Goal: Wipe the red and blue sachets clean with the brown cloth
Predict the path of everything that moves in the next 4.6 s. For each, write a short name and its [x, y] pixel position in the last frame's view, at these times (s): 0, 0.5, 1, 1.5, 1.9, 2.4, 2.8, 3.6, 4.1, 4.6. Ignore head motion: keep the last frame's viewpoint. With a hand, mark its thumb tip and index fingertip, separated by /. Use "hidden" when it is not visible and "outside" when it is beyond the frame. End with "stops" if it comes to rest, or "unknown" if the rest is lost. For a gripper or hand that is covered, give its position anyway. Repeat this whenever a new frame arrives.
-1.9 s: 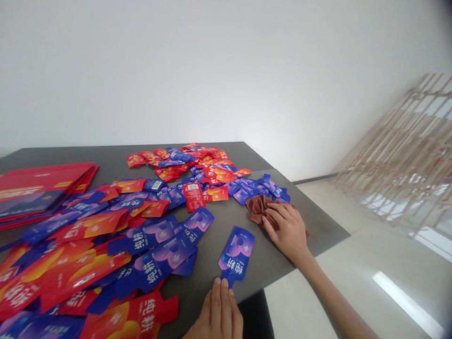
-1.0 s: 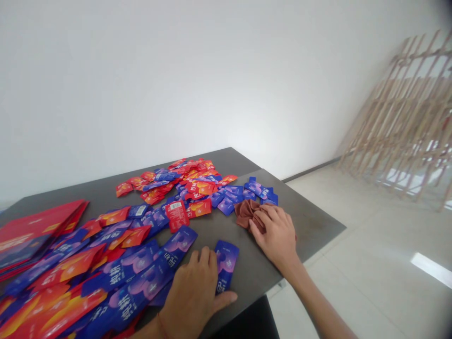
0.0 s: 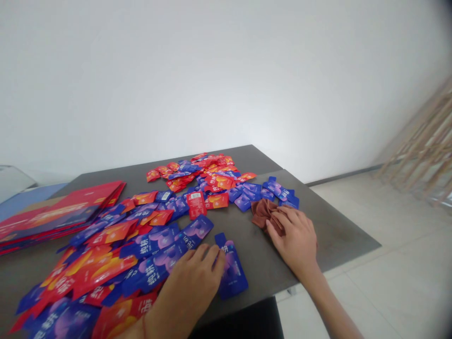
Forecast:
blue sachet: [231, 268] [230, 260] [231, 269] [230, 267] [231, 265] [230, 261] [229, 259] [229, 259] [228, 259] [228, 272]
left hand: [208, 266]/[222, 253] [236, 282]/[249, 268] [211, 260]/[234, 251] [205, 270]/[223, 257] [218, 280]/[233, 271] [233, 303]/[240, 269] [231, 293]/[243, 284] [238, 293]/[244, 274] [224, 287]/[246, 289] [228, 260]/[241, 257]

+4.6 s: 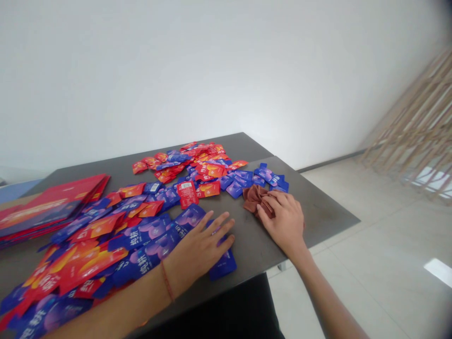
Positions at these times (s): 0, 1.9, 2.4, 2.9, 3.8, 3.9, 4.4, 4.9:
left hand: [221, 245]/[234, 242] [105, 213]/[122, 208] [96, 213]/[116, 202] unknown
right hand: [260, 205]/[262, 200] [260, 207]/[263, 201] [260, 207]/[263, 201] [260, 206]/[262, 200] [270, 202]/[270, 198] [270, 202]/[270, 198] [266, 203]/[267, 199] [265, 204]/[267, 200]

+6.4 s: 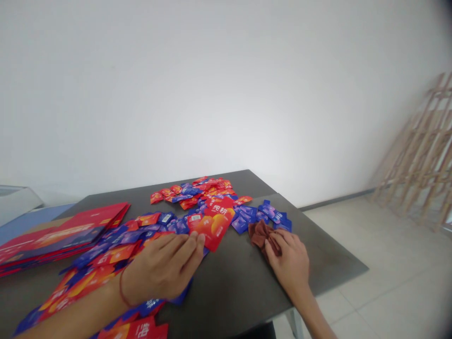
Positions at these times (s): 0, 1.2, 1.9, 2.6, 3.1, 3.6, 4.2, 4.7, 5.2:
red sachet: [213, 222] [223, 260] [227, 263] [230, 264] [228, 266] [229, 268] [232, 288] [235, 280] [234, 279]
left hand: [193, 252]/[203, 243] [190, 315]/[208, 290] [195, 318]/[213, 294] [201, 315]/[215, 294] [202, 314]/[215, 295] [202, 314]/[215, 297] [217, 270]/[215, 273] [237, 243]/[234, 241] outside

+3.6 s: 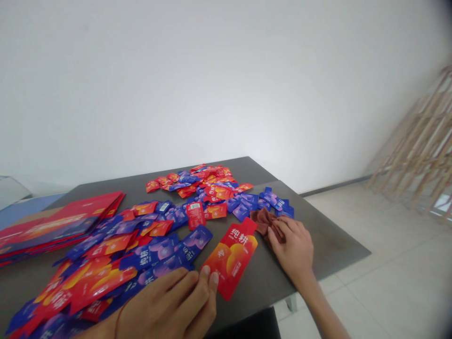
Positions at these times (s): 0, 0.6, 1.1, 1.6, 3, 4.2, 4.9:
red sachet: [231, 258] [234, 275] [235, 265] [236, 266] [237, 264] [240, 275] [238, 267]
brown cloth: [266, 223] [265, 223] [266, 224] [267, 225] [250, 240] [229, 255] [229, 239]
left hand: [205, 307]/[217, 287] [218, 258]/[216, 261] [237, 231]/[234, 228] outside/[268, 325] outside/[251, 320] outside/[252, 322] outside/[251, 320]
right hand: [271, 228]/[272, 225] [271, 228]/[272, 224] [272, 229]/[273, 225] [272, 230]/[274, 223] [262, 249]/[254, 240] [241, 261]/[236, 261] [237, 241]/[236, 246]

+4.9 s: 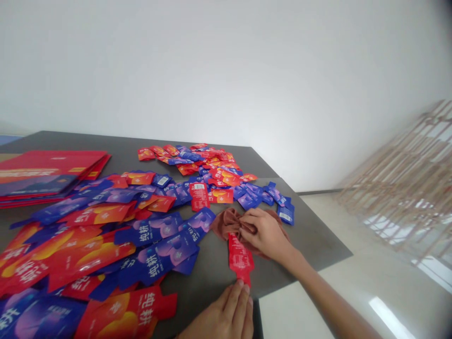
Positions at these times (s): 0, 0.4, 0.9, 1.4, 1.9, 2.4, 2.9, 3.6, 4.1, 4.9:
red sachet: [240, 253] [239, 250] [239, 250] [239, 250] [238, 250] [238, 250] [249, 250] [247, 259] [247, 262] [242, 268]
brown cloth: [234, 225] [269, 213] [280, 223] [285, 225] [284, 226] [283, 224] [282, 223] [283, 223] [271, 223] [256, 249]
left hand: [246, 322]/[251, 303] [244, 320]/[250, 301] [245, 320]/[250, 303] [250, 323]/[251, 305] [231, 329]/[248, 273] [220, 337]/[253, 275] [234, 319]/[249, 262] [243, 310]/[248, 293] [243, 322]/[246, 302] [243, 324]/[247, 299]
right hand: [242, 229]/[241, 233] [271, 205]/[269, 206] [288, 215]/[287, 220] [296, 217]/[291, 223] [295, 218]/[290, 224] [294, 218]/[291, 225] [293, 218]/[291, 225] [293, 218]/[289, 222] [268, 236]/[273, 215] [259, 273]/[250, 256]

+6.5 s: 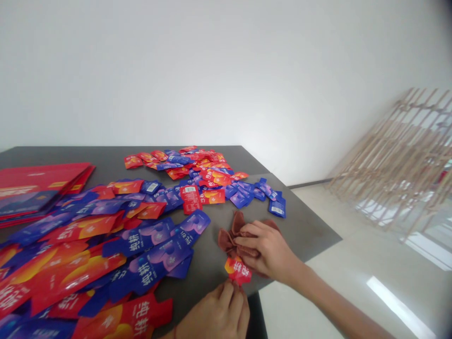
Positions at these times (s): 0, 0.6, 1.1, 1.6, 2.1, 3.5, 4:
red sachet: [239, 266] [242, 256] [242, 257] [242, 256] [241, 256] [244, 254] [245, 260]
brown cloth: [239, 238] [268, 207] stops
left hand: [244, 313]/[244, 295] [243, 314]/[245, 295] [238, 311]/[244, 296] [238, 314]/[243, 295] [240, 313]/[243, 296] [219, 274]/[230, 260] [225, 283]/[232, 268]
right hand: [242, 252]/[234, 247] [270, 210]/[267, 202] [270, 213]/[270, 204] stops

